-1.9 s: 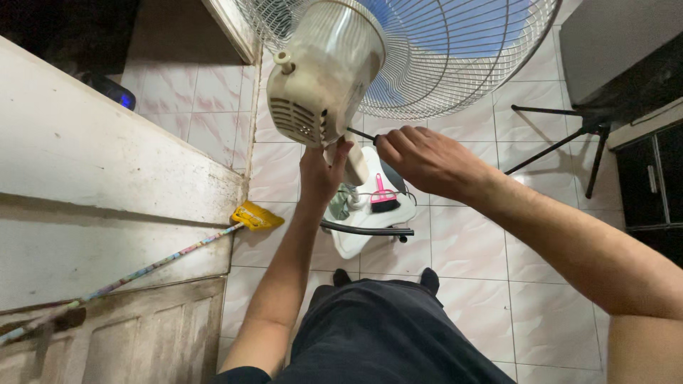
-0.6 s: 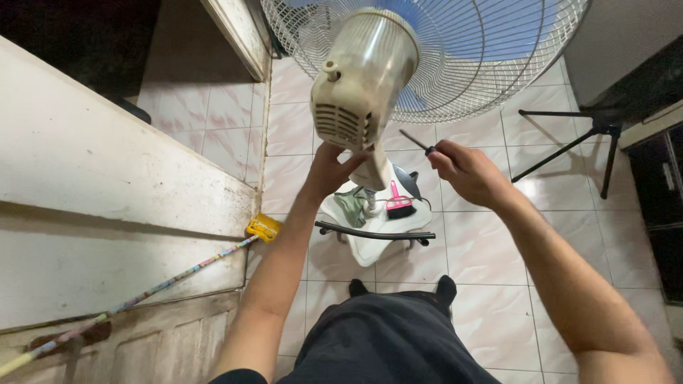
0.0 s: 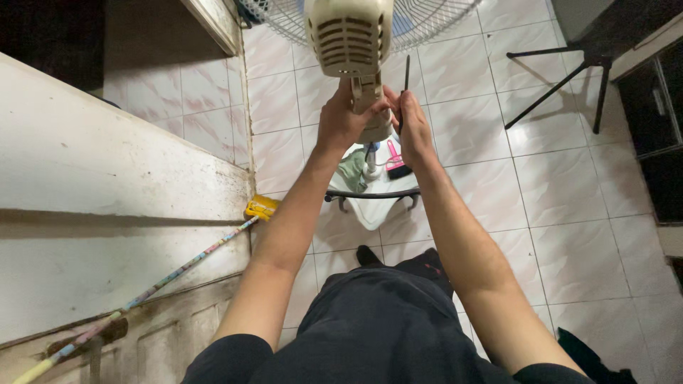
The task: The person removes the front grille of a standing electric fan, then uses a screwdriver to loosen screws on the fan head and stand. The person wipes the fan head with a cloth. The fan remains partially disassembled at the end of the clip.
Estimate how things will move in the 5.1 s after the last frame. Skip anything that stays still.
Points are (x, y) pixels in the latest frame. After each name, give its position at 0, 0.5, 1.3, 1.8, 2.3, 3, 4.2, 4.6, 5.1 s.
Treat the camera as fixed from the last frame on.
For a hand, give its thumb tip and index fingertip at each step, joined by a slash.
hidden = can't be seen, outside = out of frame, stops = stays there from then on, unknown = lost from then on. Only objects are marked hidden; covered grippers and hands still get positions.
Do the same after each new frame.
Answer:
black-handled screwdriver: (406, 90) (420, 123) (375, 205) (375, 217) (385, 215) (432, 229) (348, 216) (330, 151) (289, 99)
green cloth: (352, 171) (352, 171) (352, 171) (327, 167) (367, 104) (343, 116) (328, 148) outside (267, 78)
white standing fan with blue blades: (354, 32) (341, 38) stops
left hand: (386, 104)/(362, 70) (359, 144)/(348, 121) (327, 174)/(332, 171) (325, 157)/(328, 153) (366, 134)/(373, 124) (333, 155)/(345, 152) (312, 148)/(332, 143) (172, 14)/(188, 3) (250, 63)/(262, 55)
right hand: (411, 94)/(387, 92) (421, 131)/(407, 137) (369, 212)/(361, 211) (372, 224)/(361, 225) (383, 225)/(367, 225) (430, 239)/(409, 238) (343, 224)/(330, 220) (322, 162)/(312, 164) (273, 106)/(278, 112)

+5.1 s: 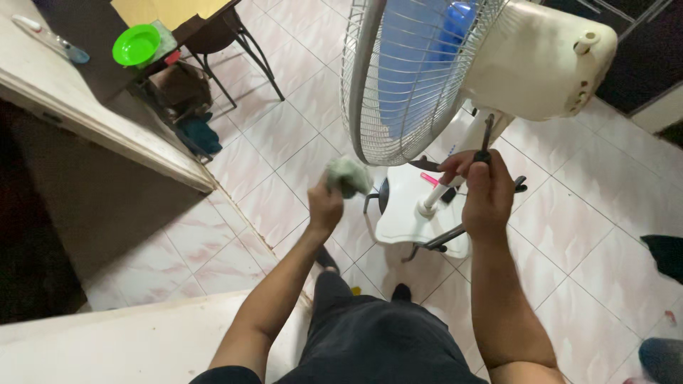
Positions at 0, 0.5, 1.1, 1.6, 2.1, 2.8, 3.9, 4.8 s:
black-handled screwdriver: (485, 148) (453, 169) (417, 168) (346, 173) (369, 87) (394, 51) (361, 81) (366, 97)
green cloth: (348, 176) (347, 65) outside (367, 53) (429, 48) outside outside (471, 5)
left hand: (336, 171)/(339, 158) (356, 128)/(349, 88) (353, 7)/outside (359, 65)/(372, 78) (402, 74)/(424, 51) outside outside (433, 26)/(451, 4)
right hand: (479, 163)/(462, 172) (437, 176)/(430, 185) (400, 167)/(399, 177) (339, 163)/(340, 172) (357, 79)/(373, 100) (371, 39)/(399, 74) (350, 60)/(390, 91) (357, 78)/(391, 117)

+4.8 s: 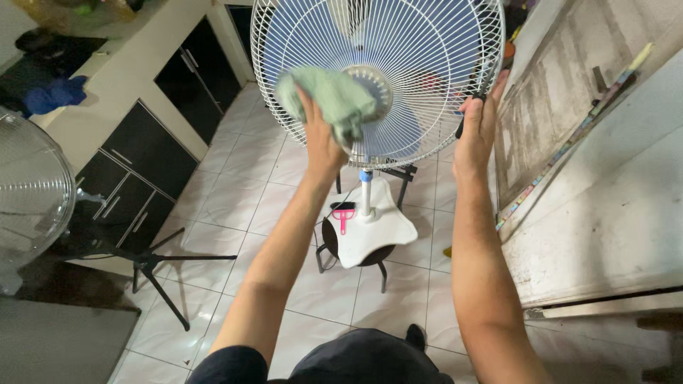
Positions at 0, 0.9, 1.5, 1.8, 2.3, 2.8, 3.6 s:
black-handled screwdriver: (465, 115) (483, 106) (478, 110) (474, 109) (456, 116) (459, 128) (459, 149)
green cloth: (328, 99) (257, 100) (259, 88) (304, 122) (263, 60) (343, 114) (265, 102)
left hand: (346, 123)/(347, 97) (279, 114)/(268, 98) (299, 107)/(289, 96) (329, 149)/(327, 134) (278, 89)/(268, 67) (343, 142)/(343, 127) (279, 116)/(258, 104)
right hand: (478, 99)/(497, 71) (496, 105)/(502, 89) (492, 111)/(474, 106) (482, 109)/(504, 83) (453, 125)/(446, 123) (455, 138)/(445, 133) (457, 154)/(484, 132)

